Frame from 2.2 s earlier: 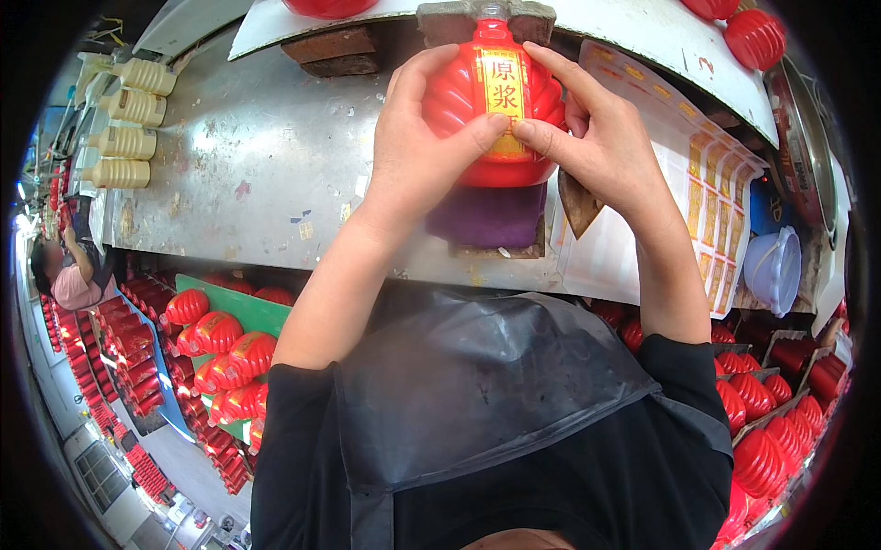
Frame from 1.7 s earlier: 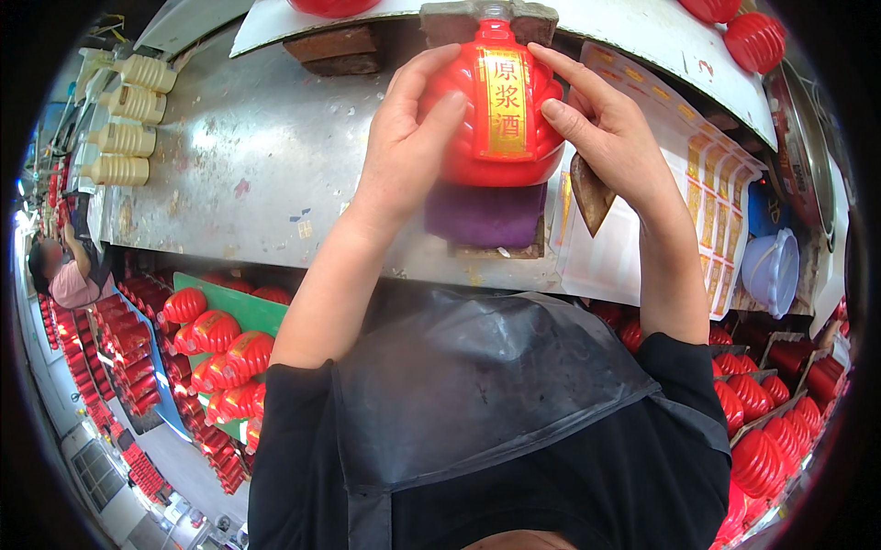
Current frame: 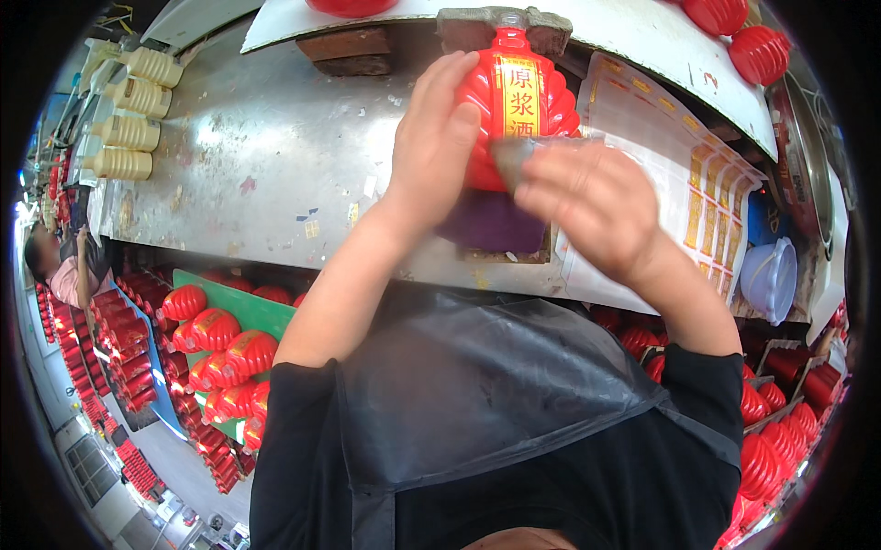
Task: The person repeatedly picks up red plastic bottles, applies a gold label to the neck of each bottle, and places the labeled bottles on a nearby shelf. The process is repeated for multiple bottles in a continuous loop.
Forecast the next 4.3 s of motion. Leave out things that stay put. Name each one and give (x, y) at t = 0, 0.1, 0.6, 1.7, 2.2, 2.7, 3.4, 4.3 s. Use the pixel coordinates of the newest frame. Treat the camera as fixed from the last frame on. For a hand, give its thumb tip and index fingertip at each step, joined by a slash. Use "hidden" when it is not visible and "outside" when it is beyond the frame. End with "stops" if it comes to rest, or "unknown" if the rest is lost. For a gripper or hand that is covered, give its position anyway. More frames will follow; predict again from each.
red ribbed bottle: (512, 117) (514, 114) (514, 114) (522, 145) (518, 141) (521, 144) (514, 142) (510, 119)
brown flat scraper: (520, 158) (523, 195) (516, 198) (623, 103) (592, 187) (586, 197) (594, 179) (513, 161)
left hand: (493, 120)/(469, 57) (481, 111)/(467, 58) (471, 106)/(453, 55) (531, 101)/(510, 35) (528, 104)/(505, 30) (533, 127)/(514, 32) (517, 65)/(510, 31) (489, 43)/(495, 23)
right hand: (553, 176)/(539, 161) (545, 225)/(527, 213) (541, 200)/(531, 186) (612, 53)/(587, 45) (552, 87)/(535, 78) (537, 100)/(535, 84) (558, 83)/(545, 99) (542, 192)/(525, 178)

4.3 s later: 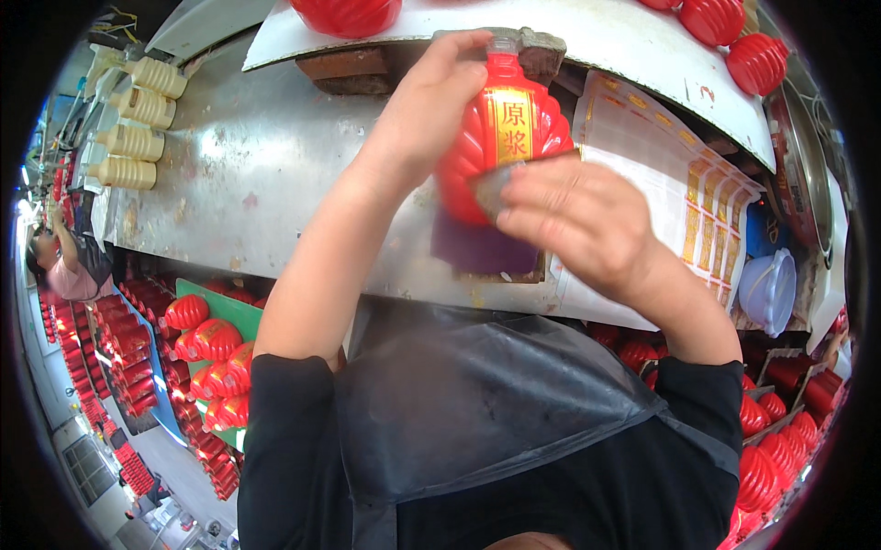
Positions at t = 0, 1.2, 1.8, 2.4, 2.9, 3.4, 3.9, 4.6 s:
red ribbed bottle: (504, 140) (508, 162) (509, 163) (502, 159) (506, 169) (515, 210) (226, 397) (185, 364)
brown flat scraper: (504, 186) (562, 124) (588, 113) (567, 152) (562, 135) (633, 130) (483, 46) (651, 32)
left hand: (482, 65)/(490, 43) (473, 91)/(475, 57) (512, 104)/(476, 58) (470, 84)/(468, 62) (487, 93)/(475, 54) (546, 159)/(528, 148) (188, 380)/(191, 391) (165, 369)/(171, 372)
right hand: (533, 216)/(515, 203) (573, 116)/(574, 78) (591, 134)/(586, 104) (564, 166)/(565, 130) (569, 124)/(568, 83) (642, 101)/(643, 71) (498, 34)/outside (650, 3)/outside

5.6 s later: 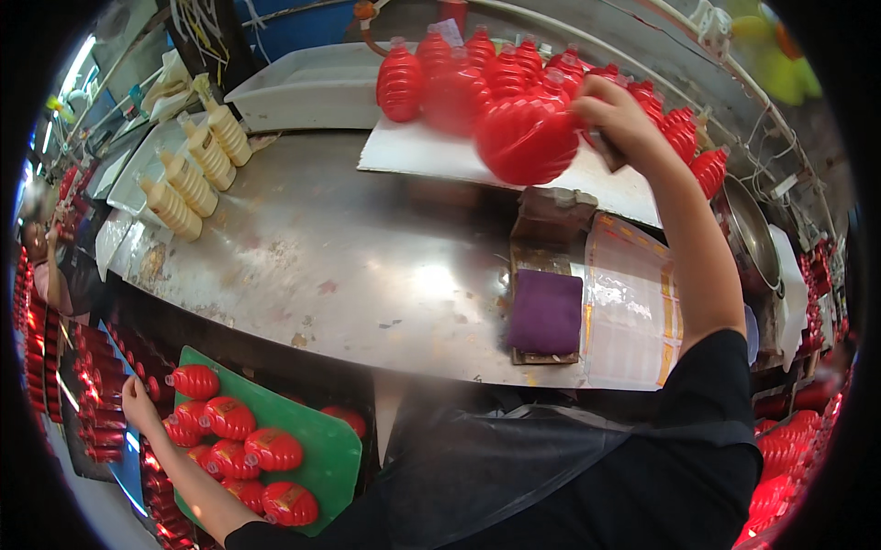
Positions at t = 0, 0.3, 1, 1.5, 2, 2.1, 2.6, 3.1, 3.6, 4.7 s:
red ribbed bottle: (527, 137) (756, 180) (742, 242) (747, 235) (739, 207) (697, 229) (552, 265) (544, 267) (546, 262) (562, 267)
brown flat scraper: (608, 148) (787, 236) (753, 260) hidden hidden hidden (606, 318) hidden hidden hidden
gold label with red characters: hidden hidden (665, 364) (665, 364) (665, 364) (665, 364) (666, 358) (667, 352) (641, 370) (575, 257)
left hand: (135, 378)/(132, 375) (164, 295)/(166, 287) (412, 244)/(412, 237) (429, 272)/(431, 264) (547, 279)/(561, 253) (582, 296)/(602, 258) (557, 262)/(536, 221) (555, 271)/(516, 224) (555, 276)/(518, 221) (572, 263)/(537, 216)
right hand: (576, 100)/(580, 102) (792, 196)/(789, 202) (753, 243)/(756, 242) (763, 238)/(759, 245) (776, 206)/(774, 206) (741, 217)/(739, 216) (577, 260)/(579, 229) (656, 371)/(658, 365) (639, 394)/(641, 381) (586, 295)/(583, 266)

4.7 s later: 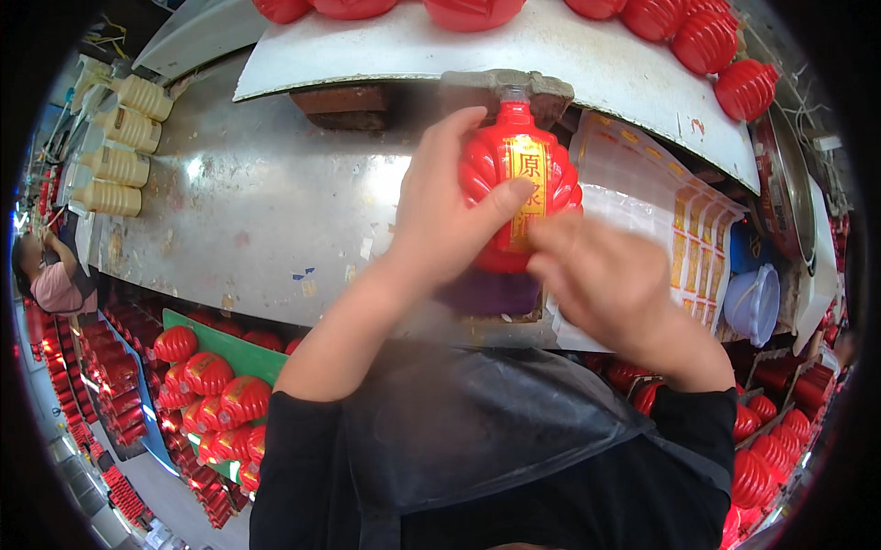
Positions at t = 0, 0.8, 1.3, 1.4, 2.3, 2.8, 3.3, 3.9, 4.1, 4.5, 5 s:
brown flat scraper: hidden (612, 251) (589, 276) (589, 277) (586, 270) (581, 269) (585, 256) (543, 168) (528, 202) (537, 227) (542, 117)
left hand: (528, 193)/(474, 117) (496, 200)/(476, 126) (518, 209)/(527, 157) (519, 210)/(527, 157) (493, 182)/(493, 118) (515, 202)/(490, 119) (526, 216)/(490, 121) (523, 214)/(492, 122) (506, 194)/(489, 124) (479, 176)/(488, 124) (513, 182)/(485, 101)
right hand: (546, 249)/(540, 206) (556, 183)/(543, 116) (537, 205)/(548, 125) (536, 205)/(548, 125) (533, 199)/(544, 118) (537, 194)/(544, 124) (537, 182)/(525, 129) (559, 157)/(549, 127) (559, 222)/(547, 216) (556, 264)/(550, 258) (549, 109)/(544, 82)

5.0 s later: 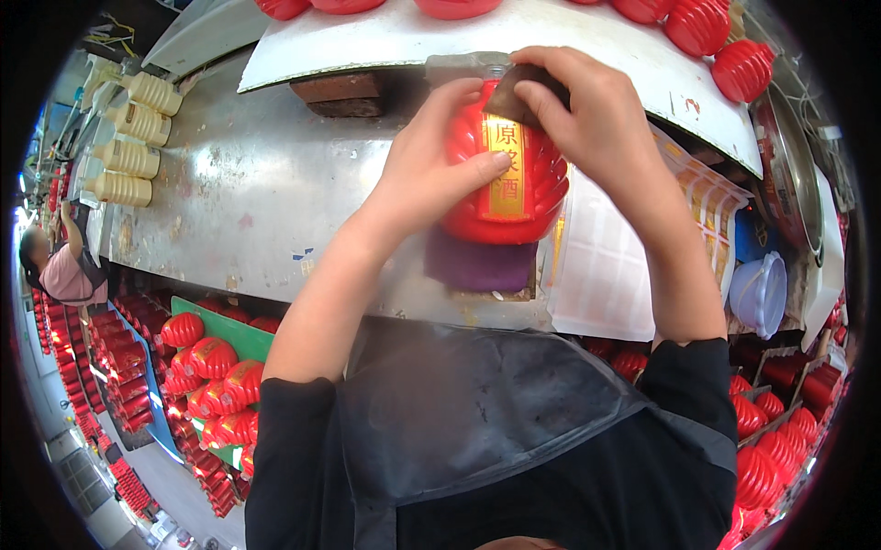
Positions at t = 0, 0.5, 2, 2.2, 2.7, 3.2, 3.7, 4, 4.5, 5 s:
red ribbed bottle: (501, 168) (502, 172) (511, 194) (511, 195) (510, 193) (498, 166) stops
brown flat scraper: (523, 94) (527, 82) (586, 239) (586, 242) (599, 158) (503, 271) (573, 204) (530, 110) (535, 95) (532, 185)
gold label with red characters: (505, 165) (510, 166) (516, 212) (516, 216) (516, 210) (501, 161) (502, 159) (505, 160) stops
left hand: (500, 159)/(472, 83) (504, 113)/(485, 98) (505, 149)/(491, 87) (517, 153)/(490, 86) (512, 135)/(490, 82) (470, 95)/(471, 87) (493, 182)/(448, 120) (497, 193)/(444, 120) (474, 171)/(445, 114) (459, 97)/(484, 99)
right hand: (529, 85)/(524, 60) (534, 75)/(527, 52) (527, 145)/(530, 129) (529, 152)/(538, 132) (579, 92)/(564, 111) (532, 262)/(529, 265) (561, 217)/(561, 193) (537, 104)/(537, 75) (532, 104)/(528, 82) (543, 215)/(546, 208)

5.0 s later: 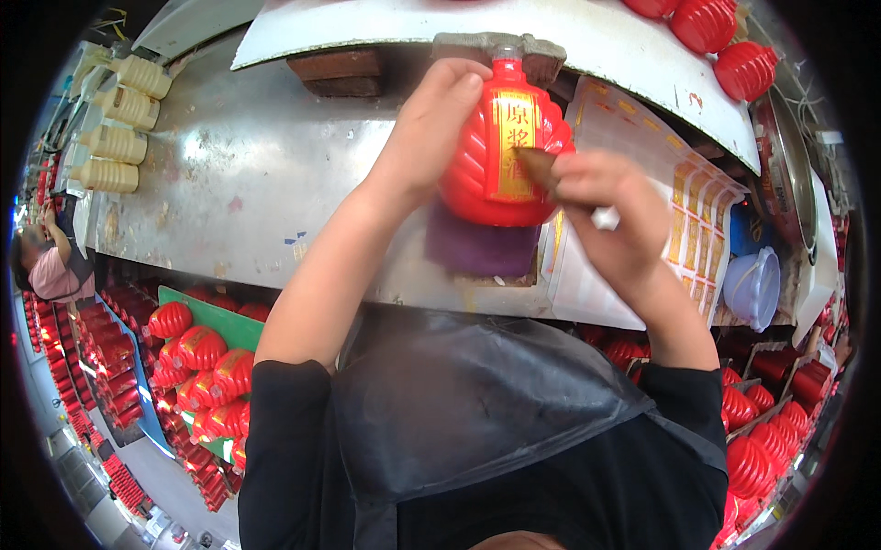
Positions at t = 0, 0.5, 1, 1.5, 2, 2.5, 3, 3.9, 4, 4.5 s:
red ribbed bottle: (507, 148) (519, 175) (517, 181) (504, 171) (449, 232) (151, 415) (171, 409) hidden hidden hidden
red ribbed bottle: outside outside outside outside outside outside outside outside outside (819, 148)
brown flat scraper: (542, 168) (590, 119) (585, 155) (526, 211) (606, 102) outside (588, 9) outside outside hidden
gold label with red characters: (516, 142) (531, 189) (535, 206) (525, 159) (489, 225) (134, 413) (169, 407) hidden hidden hidden
left hand: (467, 77)/(490, 80) (486, 123)/(492, 96) (521, 143)/(494, 89) (511, 82)/(495, 64) (433, 181)/(422, 179) (131, 428)/(138, 431) (156, 422)/(159, 424) (157, 409)/(162, 409) (143, 399)/(147, 401) (107, 260)/(110, 248)
right hand: (552, 199)/(557, 191) (583, 115)/(594, 80) (597, 142)/(611, 114) (555, 216)/(545, 205) (605, 73)/(595, 44) outside outside outside outside unknown

